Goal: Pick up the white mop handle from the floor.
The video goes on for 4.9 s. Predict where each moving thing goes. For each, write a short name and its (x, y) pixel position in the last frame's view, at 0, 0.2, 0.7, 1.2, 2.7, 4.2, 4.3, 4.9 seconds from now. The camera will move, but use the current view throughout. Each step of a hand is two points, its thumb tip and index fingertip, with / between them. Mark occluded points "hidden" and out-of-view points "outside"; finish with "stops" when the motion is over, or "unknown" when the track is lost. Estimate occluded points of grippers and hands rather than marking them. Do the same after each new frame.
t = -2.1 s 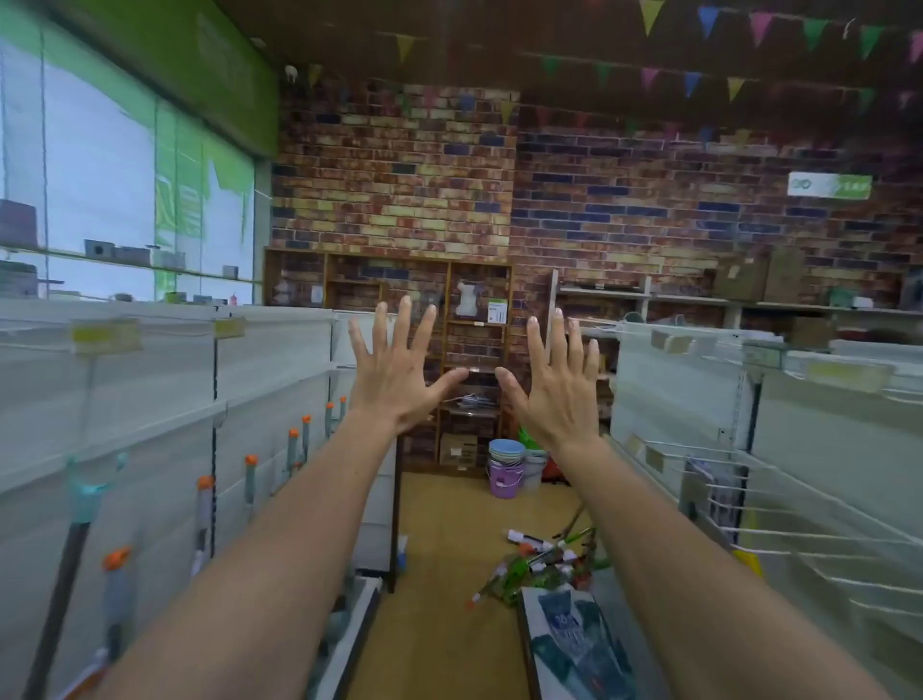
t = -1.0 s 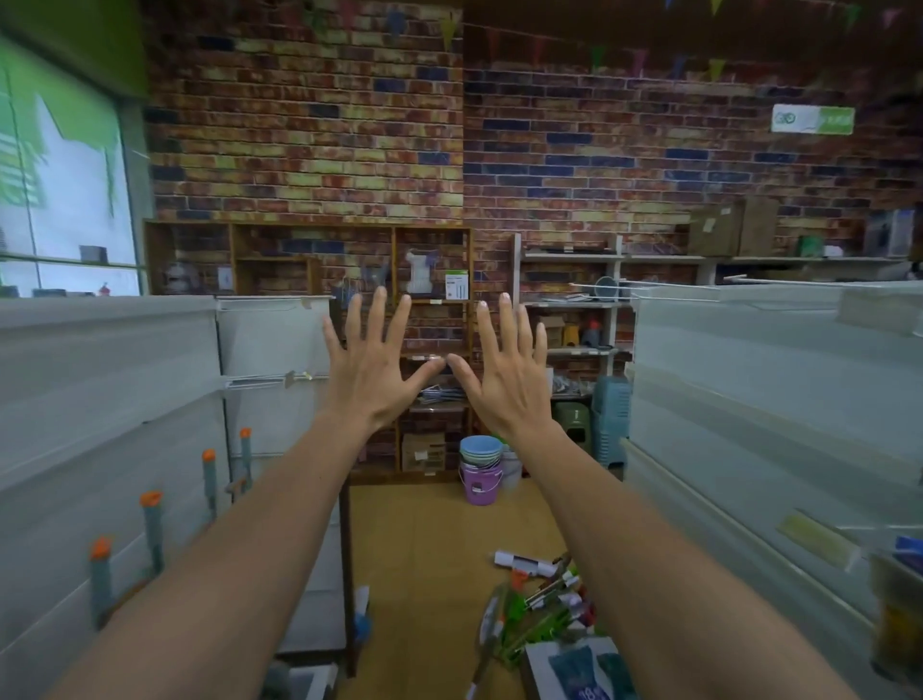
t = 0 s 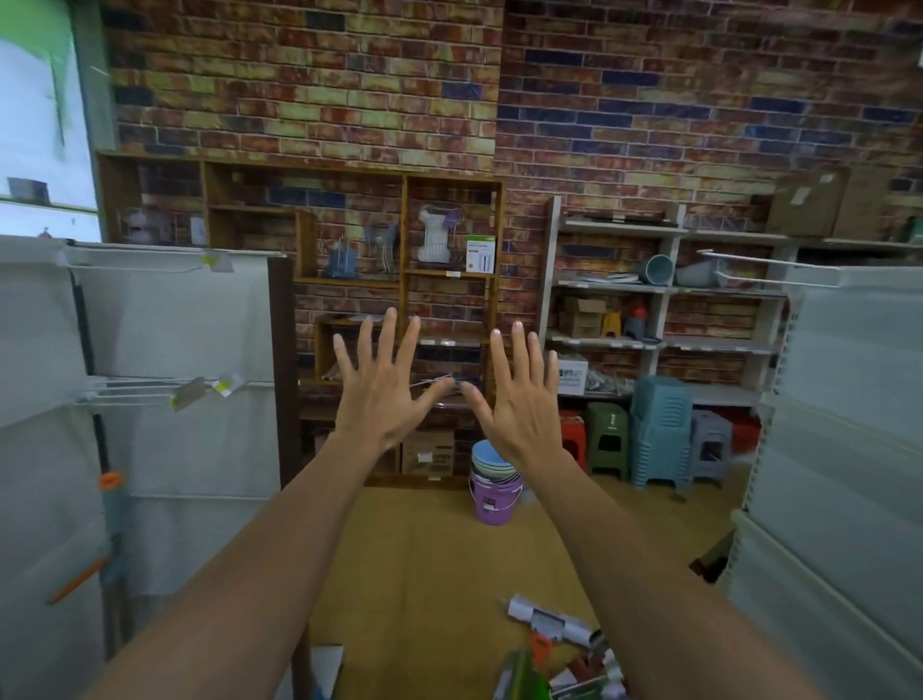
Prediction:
left hand: (450, 377)/(413, 320) (420, 348)/(392, 302) (421, 321)/(402, 288) (435, 304)/(419, 282) (581, 317)/(585, 299) (567, 336)/(597, 323) (561, 340)/(593, 330) (533, 386)/(564, 381)
right hand: (467, 380)/(498, 335) (442, 351)/(470, 314) (433, 324)/(453, 298) (441, 306)/(455, 288) (587, 316)/(608, 306) (572, 341)/(582, 329) (567, 346)/(576, 335) (536, 392)/(545, 391)

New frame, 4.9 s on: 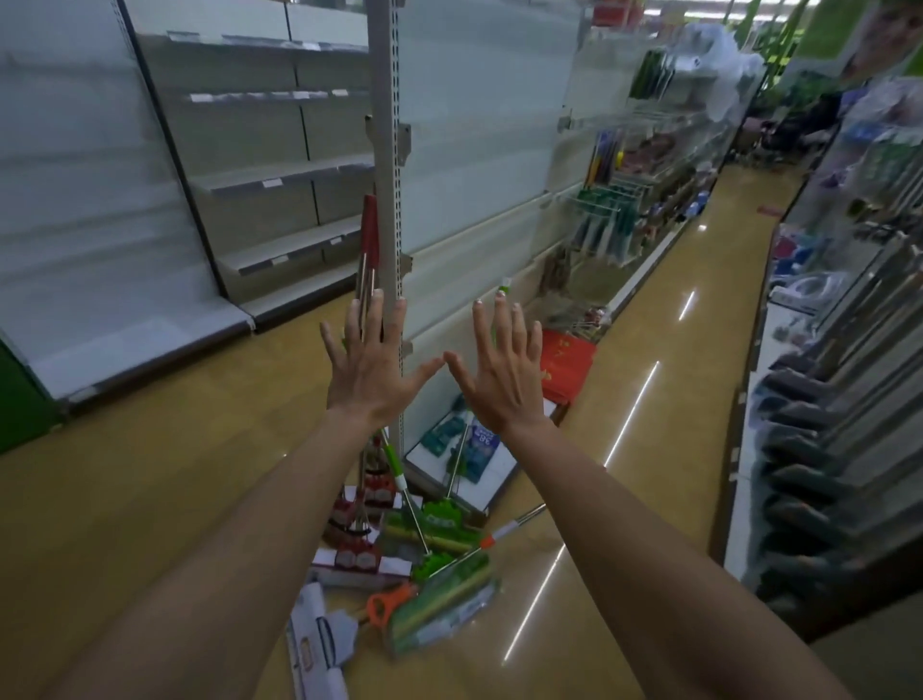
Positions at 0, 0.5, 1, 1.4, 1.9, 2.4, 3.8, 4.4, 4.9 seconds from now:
left hand: (441, 357)/(398, 298) (468, 445)/(429, 394) (473, 491)/(439, 446) (481, 509)/(450, 466) (475, 515)/(451, 480) (463, 525)/(443, 496) (452, 570)/(448, 556) (453, 570)/(449, 562) (446, 570)/(447, 560)
right hand: (450, 352)/(482, 305) (477, 442)/(501, 397) (479, 484)/(501, 447) (490, 503)/(512, 470) (480, 511)/(500, 483) (471, 519)/(489, 497) (501, 536)/(512, 539) (491, 533)/(496, 538) (478, 521)/(481, 525)

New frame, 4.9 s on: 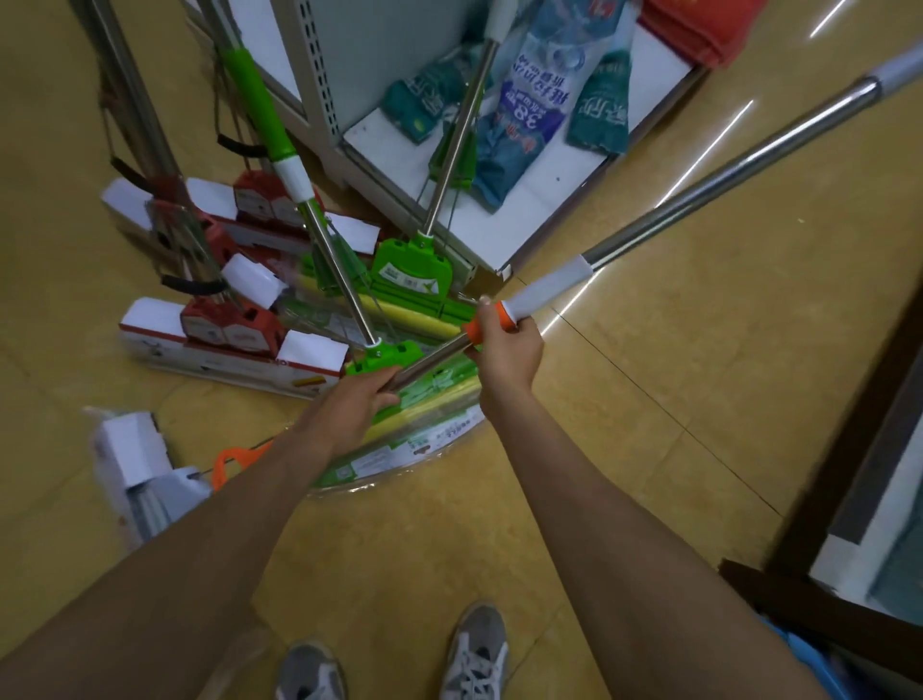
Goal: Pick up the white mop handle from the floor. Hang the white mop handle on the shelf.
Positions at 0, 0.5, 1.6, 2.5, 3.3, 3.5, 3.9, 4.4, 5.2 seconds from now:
right hand: (487, 299)/(492, 309) (639, 65)/(610, 104) unknown

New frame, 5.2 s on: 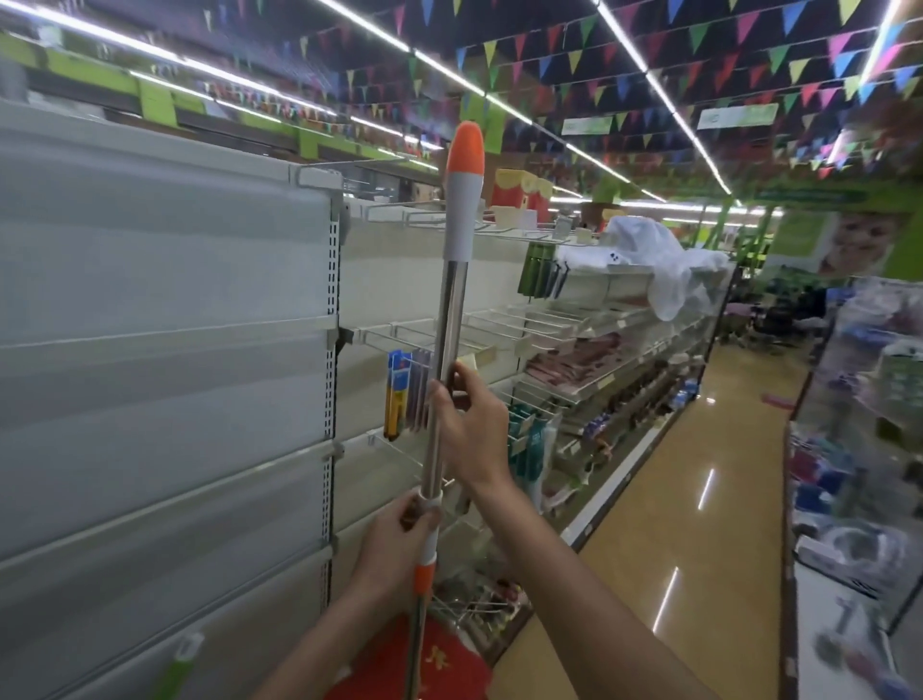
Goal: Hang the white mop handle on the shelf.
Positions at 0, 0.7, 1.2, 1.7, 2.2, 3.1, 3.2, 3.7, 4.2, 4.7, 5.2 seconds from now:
white and orange mop with steel handle: (428, 541) (457, 499) (453, 508) (442, 484) (424, 465) (432, 445) (433, 446) (422, 454) stops
left hand: (443, 505)/(447, 503) (466, 371)/(474, 362) (453, 397)/(453, 392) (439, 388)/(444, 384) (410, 386)/(415, 385) (407, 367)/(408, 358) (406, 367)/(407, 358) (390, 372)/(382, 365) (388, 370)/(383, 364) (391, 363)/(393, 357) (388, 364)/(388, 356)
right hand: (434, 385)/(433, 379) (443, 314)/(446, 328) (443, 313)/(445, 321) (426, 310)/(428, 321) (396, 321)/(399, 331) (387, 320)/(389, 314) (390, 319)/(392, 308) (378, 322)/(378, 314) (378, 318)/(378, 313) (383, 315)/(390, 315) (376, 315)/(375, 316)

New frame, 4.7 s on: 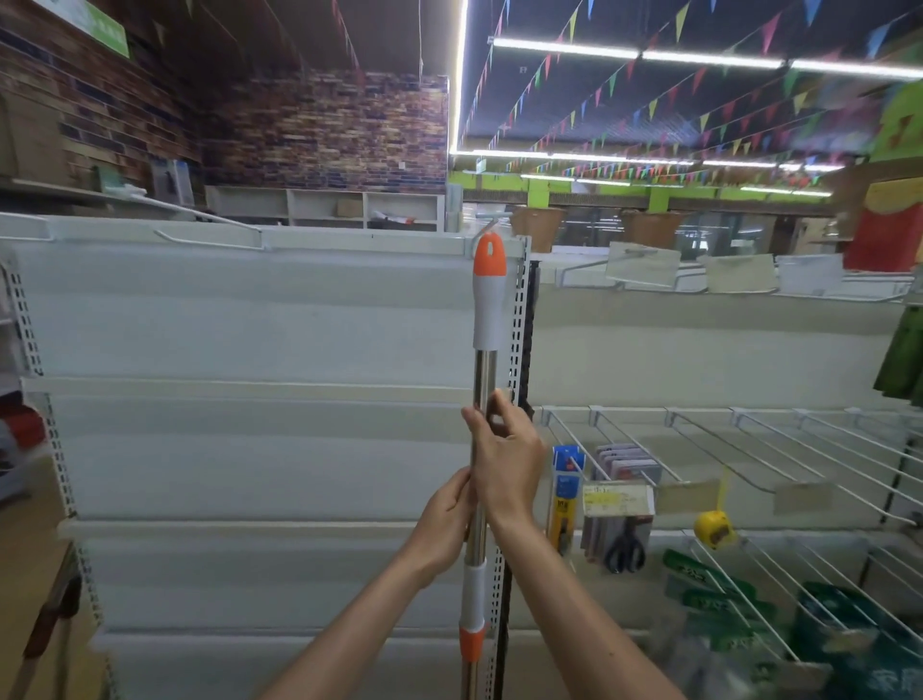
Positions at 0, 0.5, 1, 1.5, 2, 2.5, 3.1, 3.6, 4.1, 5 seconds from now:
white and orange mop with steel handle: (473, 606) (470, 607) (474, 608) (470, 591) (466, 559) (466, 537) (463, 520) (454, 508) (462, 506) (462, 507)
left hand: (481, 471)/(496, 462) (479, 470)/(492, 459) (482, 473)/(492, 462) (478, 458)/(493, 452) (471, 408)/(492, 409) (474, 397)/(486, 399) (471, 387)/(483, 393) (464, 383)/(475, 387) (470, 378)/(477, 386) (454, 394)/(446, 383)
right hand: (466, 410)/(475, 411) (463, 408)/(472, 408) (466, 411)/(473, 416) (464, 402)/(470, 411) (460, 389)/(463, 397) (469, 356)/(472, 349) (466, 349)/(466, 343) (462, 347)/(462, 350) (464, 344)/(465, 352) (459, 345)/(475, 333)

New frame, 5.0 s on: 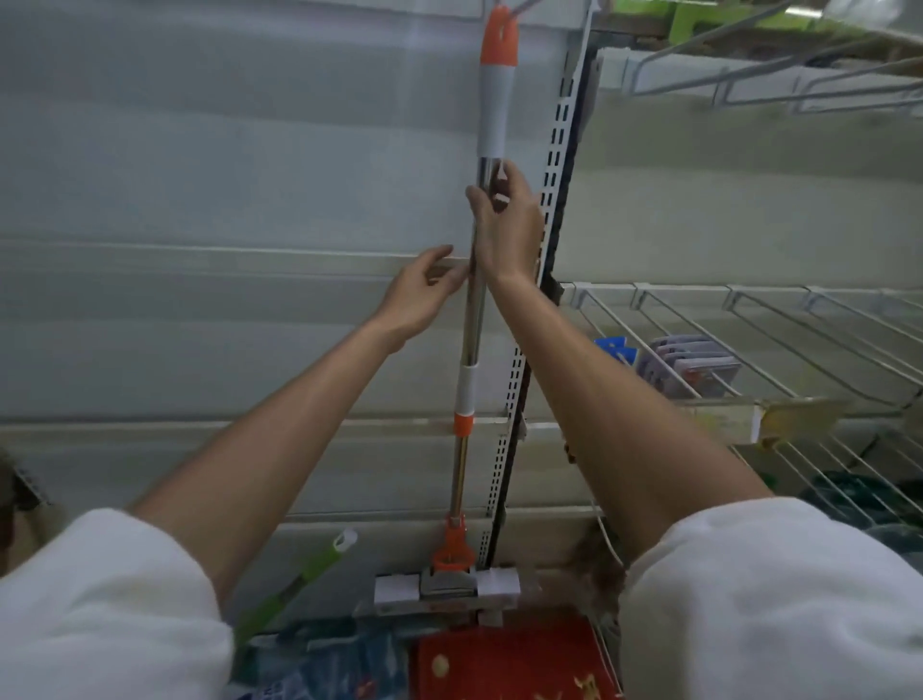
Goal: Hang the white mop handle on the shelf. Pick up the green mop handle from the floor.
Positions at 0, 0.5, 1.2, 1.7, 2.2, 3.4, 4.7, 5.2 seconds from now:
white and orange mop with steel handle: (466, 404) (461, 429) (461, 429) hidden hidden hidden hidden hidden
green sponge mop with steel handle: (281, 599) (281, 599) (281, 599) (281, 599) (281, 599) (281, 599) (281, 599) (198, 686)
left hand: (464, 265)/(450, 249) (325, 304)/(255, 228) unknown
right hand: (473, 188)/(496, 169) (361, 249)/(424, 176) unknown

